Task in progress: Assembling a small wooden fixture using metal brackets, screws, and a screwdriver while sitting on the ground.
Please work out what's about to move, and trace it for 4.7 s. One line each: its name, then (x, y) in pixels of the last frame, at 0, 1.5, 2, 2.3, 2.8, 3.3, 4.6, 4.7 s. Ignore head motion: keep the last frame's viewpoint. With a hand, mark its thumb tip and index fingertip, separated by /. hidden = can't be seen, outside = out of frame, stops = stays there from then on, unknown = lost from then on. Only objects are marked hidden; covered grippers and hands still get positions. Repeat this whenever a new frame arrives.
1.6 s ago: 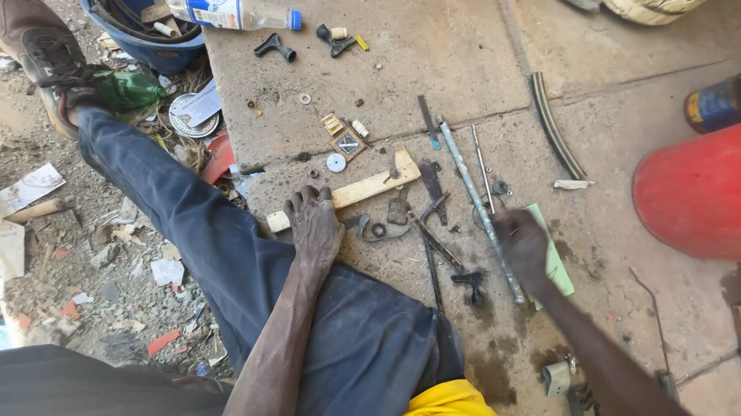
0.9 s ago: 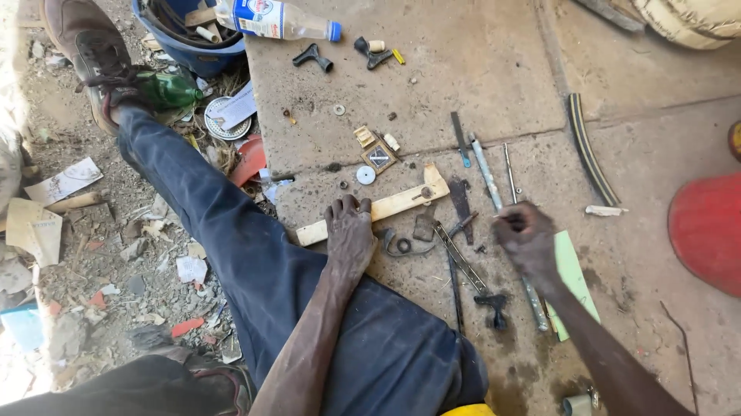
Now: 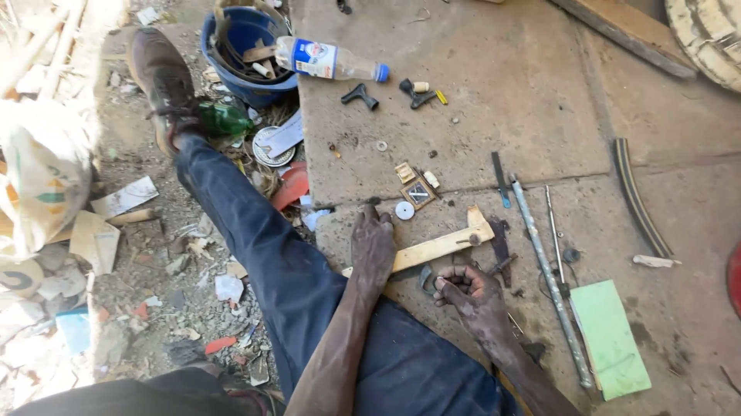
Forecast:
bent dark metal rod with threaded end: (497, 331) (497, 331) (497, 331) (541, 328) (537, 317) (505, 294) (585, 317) (584, 316)
narrow perforated metal strip: (504, 296) (504, 296) (498, 296) (530, 325) (624, 406) stops
small metal nut: hidden (435, 268) (448, 266) (445, 262) (465, 266) hidden hidden hidden
left hand: (385, 225)/(383, 218) (443, 243)/(446, 242) (457, 242)/(458, 243) (443, 239)/(453, 239) (463, 236)/(468, 238) (457, 233)/(470, 228) (431, 250)/(431, 249) (433, 248)/(432, 246)
right hand: (440, 285)/(438, 277) outside (520, 265)/(512, 271) (564, 275)/(571, 285) (512, 295)/(502, 283) (486, 274)/(476, 268) (564, 259)/(548, 243) (559, 260)/(543, 246)

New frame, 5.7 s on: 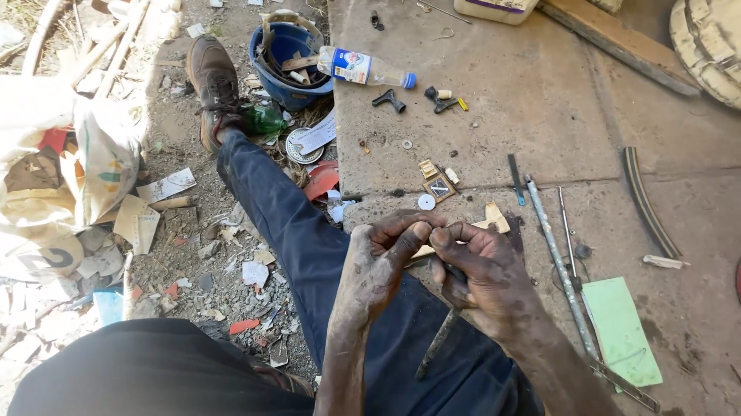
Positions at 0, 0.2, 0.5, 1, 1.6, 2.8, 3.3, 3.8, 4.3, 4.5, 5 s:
bent dark metal rod with threaded end: (454, 310) (445, 301) (441, 274) (451, 290) (457, 300) (415, 254) (417, 248) (433, 242) (449, 289) (474, 278) (475, 274)
small metal nut: (428, 232) (418, 230) (414, 227) (405, 222) (393, 214) hidden hidden (384, 202) (417, 200) (430, 199) (433, 192)
left hand: (420, 221)/(439, 216) (409, 218)/(427, 225) (395, 227)/(407, 218) (388, 225)/(398, 212) (385, 225)/(400, 193) (362, 210)/(383, 187) (370, 219)/(379, 195) (368, 215)/(388, 191) (412, 211)/(423, 189) (423, 211)/(448, 174) (419, 201)/(442, 178)
right hand: (437, 233)/(432, 252) (433, 227)/(423, 250) (427, 273)/(420, 240) (439, 263)/(417, 253) (443, 248)/(412, 243) (405, 261)/(395, 229) (407, 259)/(403, 227) (425, 256)/(419, 218) (449, 256)/(434, 216) (481, 243)/(461, 241) (482, 233)/(456, 224)

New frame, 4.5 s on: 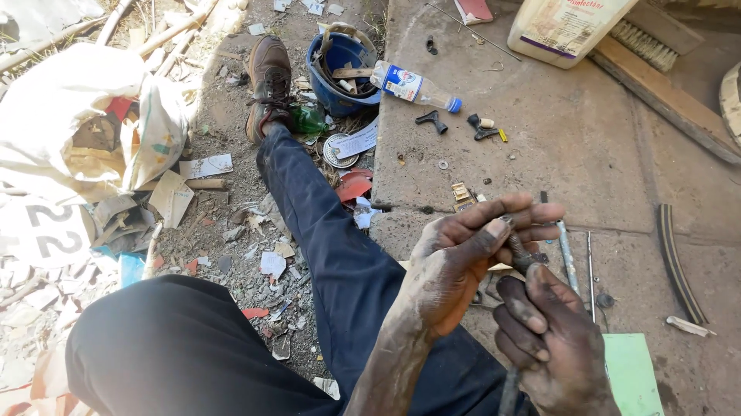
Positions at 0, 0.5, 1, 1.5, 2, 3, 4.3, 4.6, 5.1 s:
bent dark metal rod with threaded end: (523, 306) (526, 303) (516, 307) (530, 307) (525, 304) (520, 302) (519, 319) (527, 316) (534, 334)
small metal nut: (507, 221) (509, 215) (493, 221) (511, 225) hidden hidden (503, 231) (501, 231) (515, 240)
left hand: (501, 230)/(527, 201) (494, 220)/(520, 203) (482, 227)/(506, 204) (502, 231)/(527, 211) (496, 235)/(516, 220) (497, 239)/(515, 219) (508, 243)/(512, 217) (504, 240)/(533, 221) (515, 246)/(544, 231)
right hand: (539, 273)/(518, 267) (543, 264)/(516, 251) (530, 266)/(503, 261) (544, 269)/(515, 263) (534, 279)/(516, 274) (533, 278)/(511, 267) (539, 280)/(517, 255) (538, 277)/(531, 265) (543, 290)/(519, 277)

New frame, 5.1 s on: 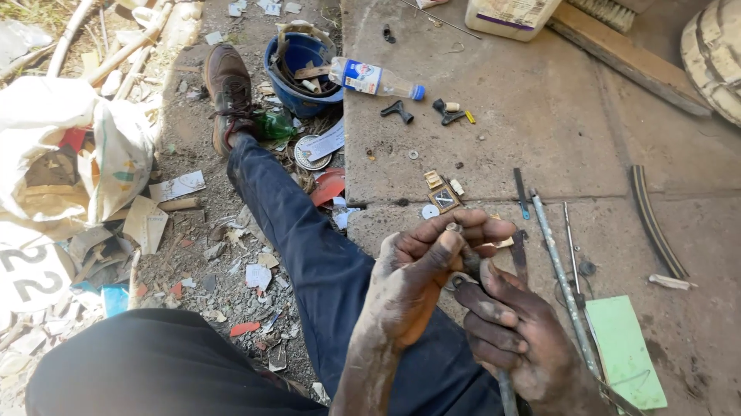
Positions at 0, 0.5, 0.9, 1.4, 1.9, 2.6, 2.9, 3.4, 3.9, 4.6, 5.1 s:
bent dark metal rod with threaded end: (489, 318) (530, 315) (543, 311) (553, 326) (548, 324) (544, 269) (566, 328) (550, 267) (561, 278) hidden hidden
small metal nut: (453, 229) (453, 226) (458, 225) (467, 234) (468, 234) (452, 235) (455, 239) (444, 236) (477, 253) hidden hidden
left hand: (452, 236)/(481, 216) (441, 232)/(467, 213) (449, 236)/(469, 218) (465, 242)/(489, 224) (453, 234)/(477, 215) (447, 239)/(461, 233) (451, 246)/(465, 231) (447, 237)/(460, 229) (472, 258)/(477, 245) (435, 234)/(434, 231) (424, 232)/(427, 231)
right hand: (493, 273)/(469, 263) (493, 270)/(499, 278) (509, 270)/(468, 263) (508, 279)/(497, 294) (510, 273)/(472, 255) (485, 281)/(464, 251) (504, 280)/(461, 257) (475, 281)/(475, 247) (529, 288)/(490, 275) (657, 390)/(662, 407) (571, 253)/(571, 250)

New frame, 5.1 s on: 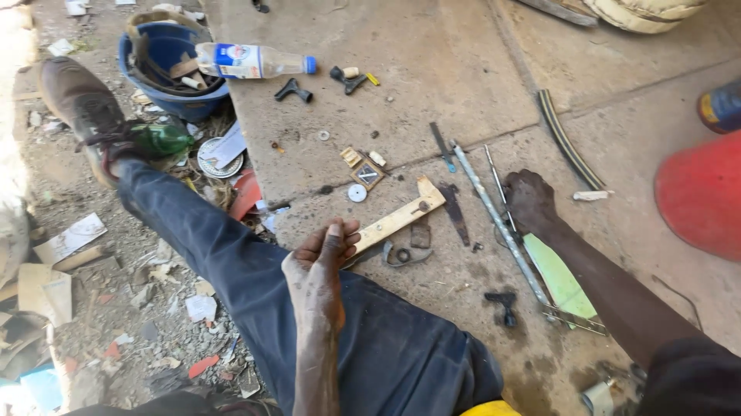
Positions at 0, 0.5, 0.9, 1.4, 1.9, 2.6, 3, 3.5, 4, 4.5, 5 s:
bent dark metal rod with threaded end: hidden hidden hidden hidden outside outside outside (650, 386) stops
small metal nut: hidden hidden (374, 232) (344, 227) (359, 149) hidden hidden hidden hidden (391, 245) (348, 262)
short silver bolt with washer: hidden hidden hidden hidden hidden hidden hidden hidden (599, 335) (425, 253) (366, 264)
left hand: (336, 226)/(342, 221) (366, 234)/(369, 223) (379, 241)/(370, 227) (333, 232)/(332, 226) (361, 161)/(344, 130) (408, 184)/(402, 173) (438, 196)/(437, 188) (427, 208)/(426, 202) (456, 218)/(453, 206) (386, 263)/(392, 231) (345, 279)/(345, 245)
right hand: (506, 191)/(506, 188) (426, 217)/(424, 205) (375, 218)/(378, 229) (444, 261)/(435, 263) (485, 318)/(480, 318) outside outside outside (627, 359)/(614, 334) (443, 274)/(434, 236) (388, 280)/(383, 245)

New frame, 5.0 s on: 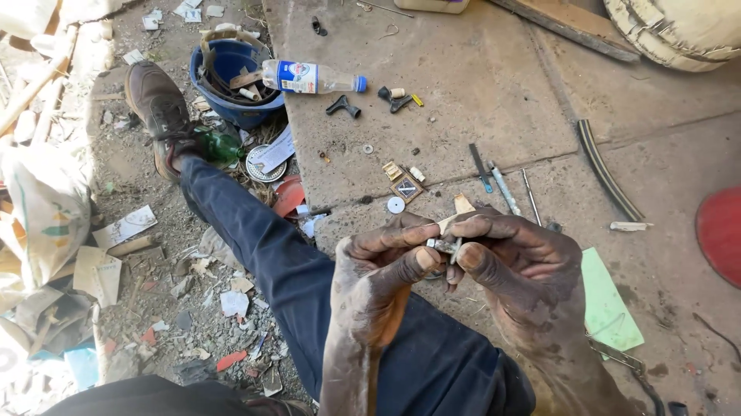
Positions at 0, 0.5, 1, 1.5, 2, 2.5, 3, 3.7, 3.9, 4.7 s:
small metal nut: (433, 244) (442, 230) (470, 243) (470, 253) (476, 257) (485, 259) hidden hidden hidden hidden
short silver bolt with washer: (449, 247) (454, 228) (486, 242) (492, 257) (496, 259) (495, 266) (497, 261) (499, 262) (474, 264) (464, 260)
small grey metal latch bracket: outside outside outside outside outside outside outside outside outside (529, 223)
left hand: (430, 258)/(431, 230) (443, 242)/(441, 221) (469, 259)/(465, 233) (475, 263)/(474, 239) (481, 275)/(481, 247) (483, 266)/(482, 247) (481, 241)/(486, 252) (497, 244)/(496, 250) (474, 242)/(479, 245) (468, 256)/(469, 256)
right hand: (470, 262)/(464, 234) (479, 227)/(464, 218) (514, 239)/(501, 241) (539, 269)/(528, 262) (530, 276)/(519, 260) (529, 294)/(518, 269) (720, 406)/(729, 396) outside outside (546, 235)/(543, 231)

